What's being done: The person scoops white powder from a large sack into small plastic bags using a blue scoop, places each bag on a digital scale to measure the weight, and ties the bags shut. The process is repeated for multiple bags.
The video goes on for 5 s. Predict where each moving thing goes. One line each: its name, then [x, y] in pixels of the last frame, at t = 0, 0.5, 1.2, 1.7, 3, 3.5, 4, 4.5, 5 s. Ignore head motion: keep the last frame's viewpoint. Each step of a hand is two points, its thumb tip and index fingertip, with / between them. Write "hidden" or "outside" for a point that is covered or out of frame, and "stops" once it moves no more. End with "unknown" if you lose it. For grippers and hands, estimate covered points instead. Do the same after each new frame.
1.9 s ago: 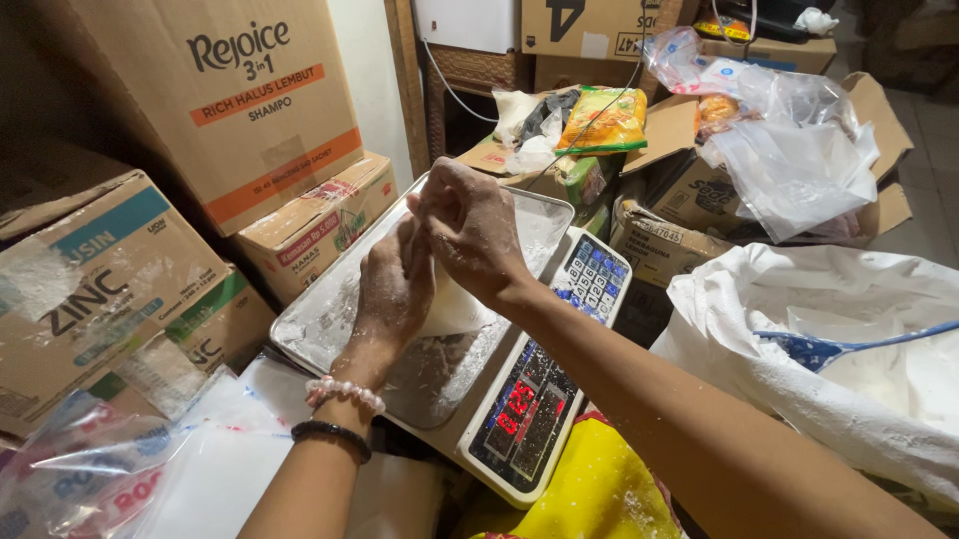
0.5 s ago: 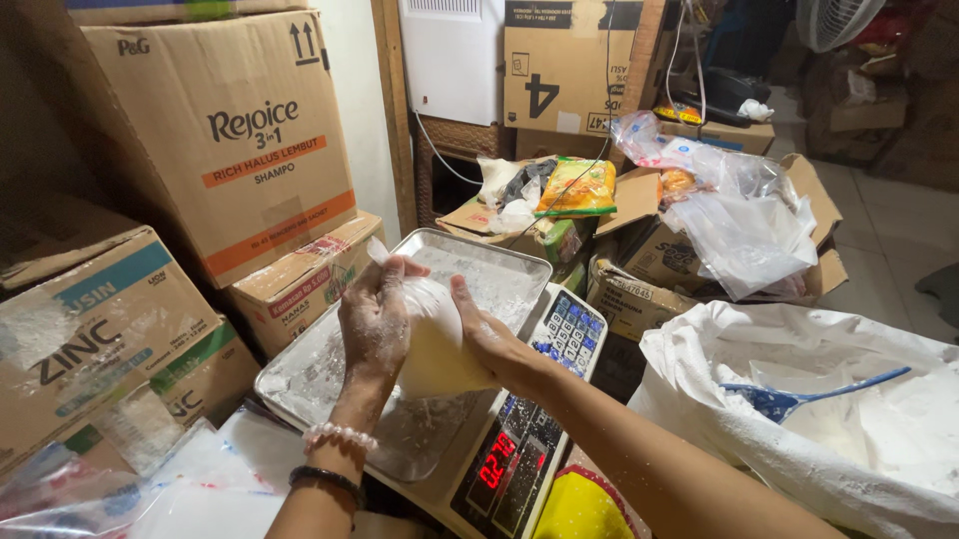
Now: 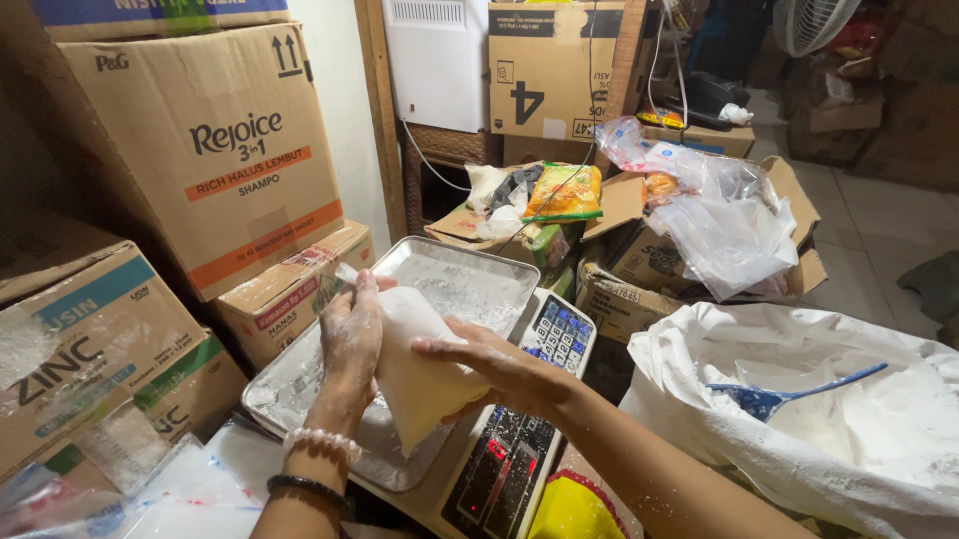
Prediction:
tied plastic bag of white powder: [418, 364] [434, 366] [528, 391] [713, 481] outside hidden hidden hidden hidden
left hand: [361, 273]/[393, 286] [374, 282]/[414, 291] [475, 309]/[514, 326] [666, 373]/[702, 400] outside [870, 402]/[896, 431] [538, 387]/[571, 392] [302, 458]/[332, 475] outside
right hand: [424, 341]/[416, 334] [456, 327]/[432, 348] [580, 347]/[560, 366] [805, 455]/[726, 439] outside outside [611, 409]/[591, 372] outside outside

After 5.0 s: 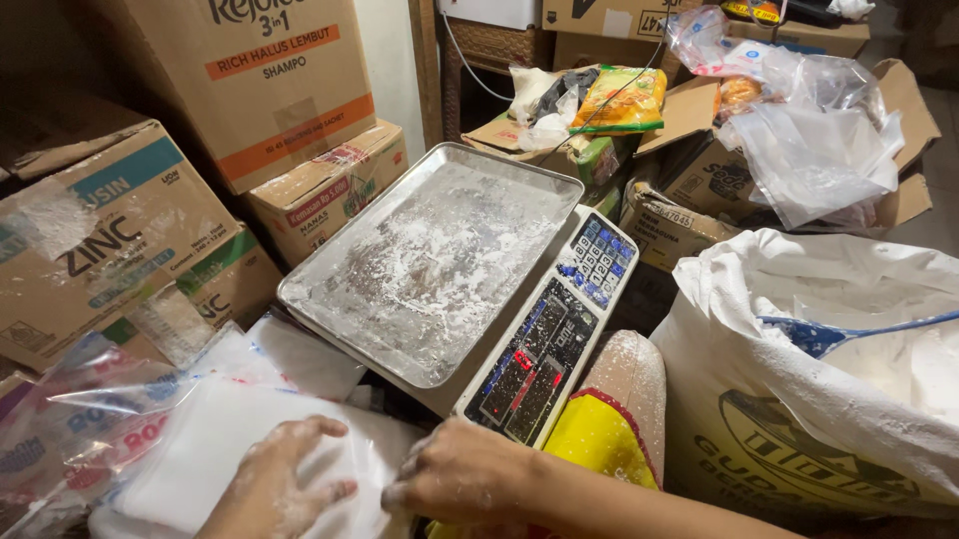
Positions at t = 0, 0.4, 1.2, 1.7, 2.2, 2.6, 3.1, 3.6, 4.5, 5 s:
open clear plastic bag: [367, 476] [372, 484] [374, 459] [374, 306] [430, 271] [402, 225] [450, 233] [458, 215] [526, 203] [557, 223]
left hand: [346, 482]/[336, 434] [348, 471]/[345, 446] [366, 442]/[349, 442] [381, 428]/[378, 419] [310, 339]/[328, 330] [398, 246]/[372, 275] [458, 234]/[444, 272] [412, 213]/[424, 217] [466, 183]/[477, 192] [497, 191]/[538, 187]
right hand: [406, 501]/[399, 495] [361, 405]/[355, 398] [364, 389]/[365, 381] [412, 192]/[403, 197] [523, 157]/[525, 160] [461, 179]/[470, 165] [483, 219]/[500, 198] [504, 210]/[499, 198] [565, 196]/[589, 195] [615, 184]/[590, 195]

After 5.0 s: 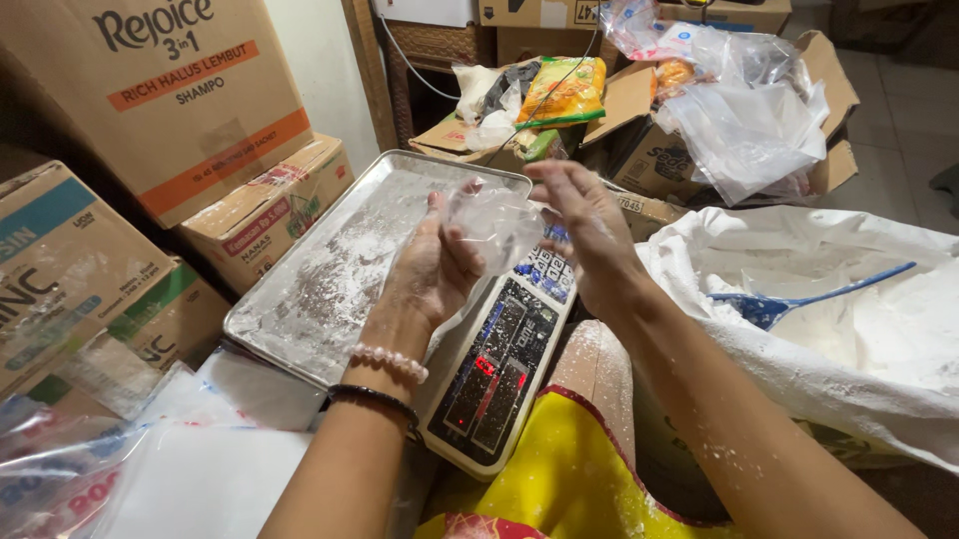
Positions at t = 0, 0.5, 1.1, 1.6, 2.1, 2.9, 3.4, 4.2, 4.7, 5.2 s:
open clear plastic bag: [494, 225] [555, 221] [640, 263] [697, 278] [698, 279] [707, 278] [714, 276] [711, 269] [762, 238] [771, 250]
translucent white plastic scoop: [818, 329] [818, 329] [818, 329] [818, 329] [818, 329] [831, 312] [818, 278] [832, 270] [860, 268] [888, 262]
blue long-handled scoop: [791, 304] [791, 304] [791, 304] [791, 304] [821, 338] [842, 344] stops
left hand: [430, 198]/[473, 189] [573, 226]/[513, 184] [609, 261]/[641, 220] [655, 271]/[682, 239] [658, 273]/[683, 243] [664, 268]/[690, 238] [672, 266]/[699, 237] [679, 247]/[707, 221] [722, 215]/[756, 185] [746, 228]/[759, 210]
right hand: [546, 180]/[525, 193] [565, 258]/[573, 202] [639, 300]/[631, 242] [851, 250]/[865, 243] [806, 264]/[837, 289] [820, 273]/[861, 302] [763, 254]/[837, 229] [831, 237]/[849, 219] [847, 245]/[883, 215] [939, 225]/[949, 218]

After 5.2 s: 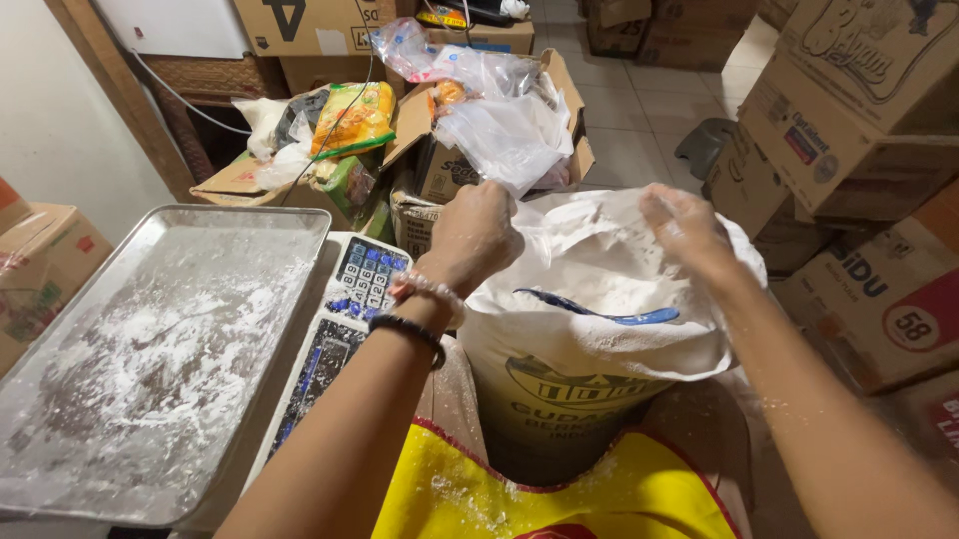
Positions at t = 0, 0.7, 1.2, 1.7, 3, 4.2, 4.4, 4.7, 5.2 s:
open clear plastic bag: [524, 247] [514, 282] [536, 265] [586, 243] [542, 251] [535, 252] [531, 253] [530, 237] [527, 235]
translucent white plastic scoop: [607, 240] [611, 228] [604, 179] [679, 109] [600, 127] [625, 99] [624, 106] [640, 164] [587, 258]
left hand: [499, 233]/[509, 214] [521, 240]/[514, 247] [564, 217]/[544, 217] [637, 163]/[630, 167] [581, 193]/[563, 184] [567, 205]/[562, 199] [556, 212]/[552, 198] [553, 194]/[535, 159] [531, 225]/[516, 223]
right hand: [641, 200]/[652, 191] [637, 179]/[642, 178] [599, 128]/[629, 106] [687, 56]/[765, 4] [590, 94]/[648, 52] [596, 81]/[644, 11] [604, 82]/[658, 17] [625, 147]/[658, 98] [576, 269]/[599, 212]

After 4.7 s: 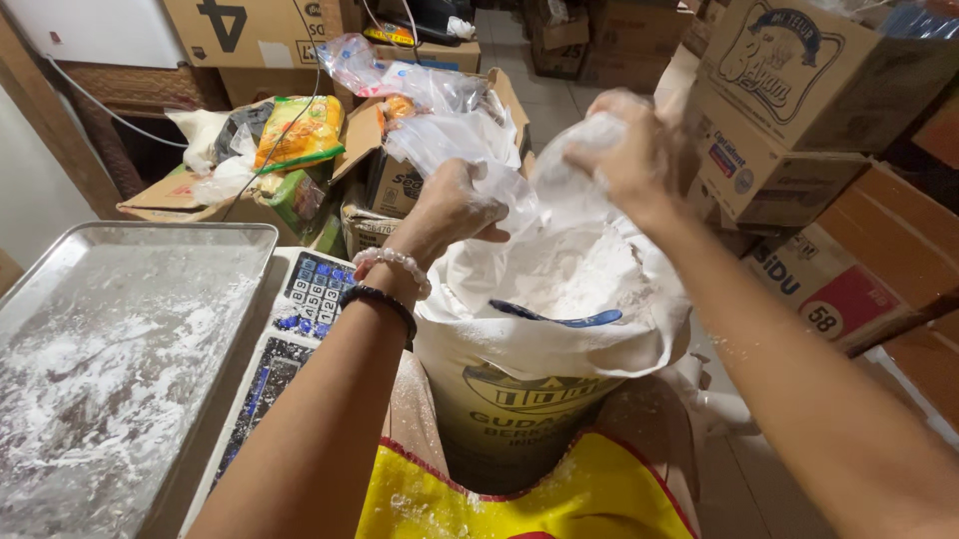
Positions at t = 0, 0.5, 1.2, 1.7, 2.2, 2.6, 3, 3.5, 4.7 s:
open clear plastic bag: [482, 247] [479, 245] [483, 259] [474, 263] [467, 263] [465, 267] [465, 266] [472, 262] [466, 236]
translucent white plastic scoop: [577, 177] [538, 266] [567, 255] [569, 173] [519, 169] [512, 152] [552, 174] [550, 289] [550, 289]
left hand: [501, 206]/[483, 174] [482, 235]/[468, 235] [480, 235]/[466, 205] [481, 231]/[467, 205] [482, 227]/[483, 222] [479, 225]/[475, 216] [478, 229]/[476, 220] [478, 230]/[463, 200] [448, 183]/[447, 199]
right hand: [565, 162]/[592, 118] [528, 277]/[547, 222] [579, 214]/[592, 208] [588, 133]/[594, 131] [492, 146]/[517, 98] [487, 132]/[512, 74] [543, 154]/[575, 104] [506, 225]/[504, 250] [487, 181]/[489, 151]

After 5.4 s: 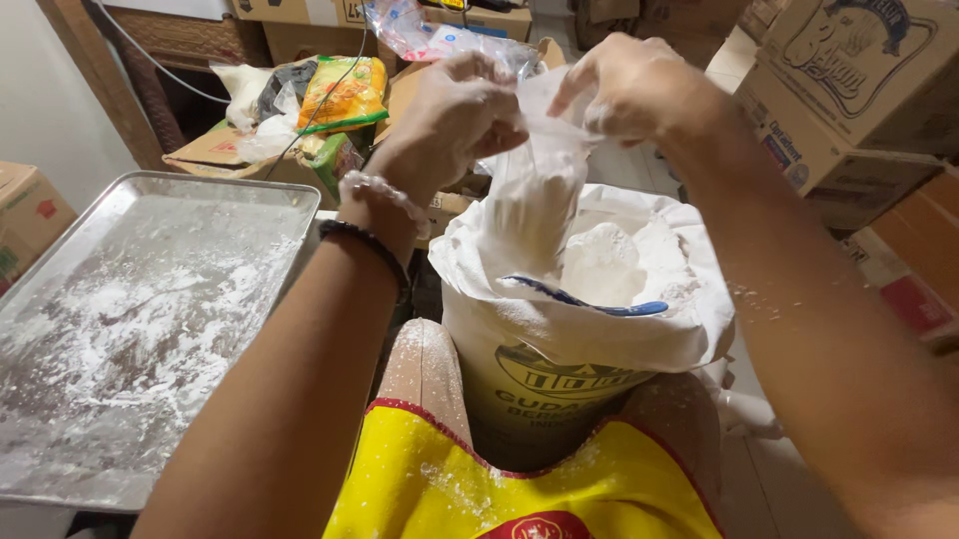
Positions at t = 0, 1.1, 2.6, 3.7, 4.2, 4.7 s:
open clear plastic bag: [535, 195] [269, 181] [84, 249] [98, 238] stops
left hand: [521, 98]/[511, 81] [173, 53]/[182, 15] outside [429, 203]/[435, 185] [523, 347]/[531, 307] [508, 328]/[530, 325]
right hand: [602, 127]/[559, 107] [320, 90]/[287, 60] [28, 143]/[43, 122] [500, 181]/[503, 170] [585, 250]/[601, 228] [580, 243]/[612, 205]

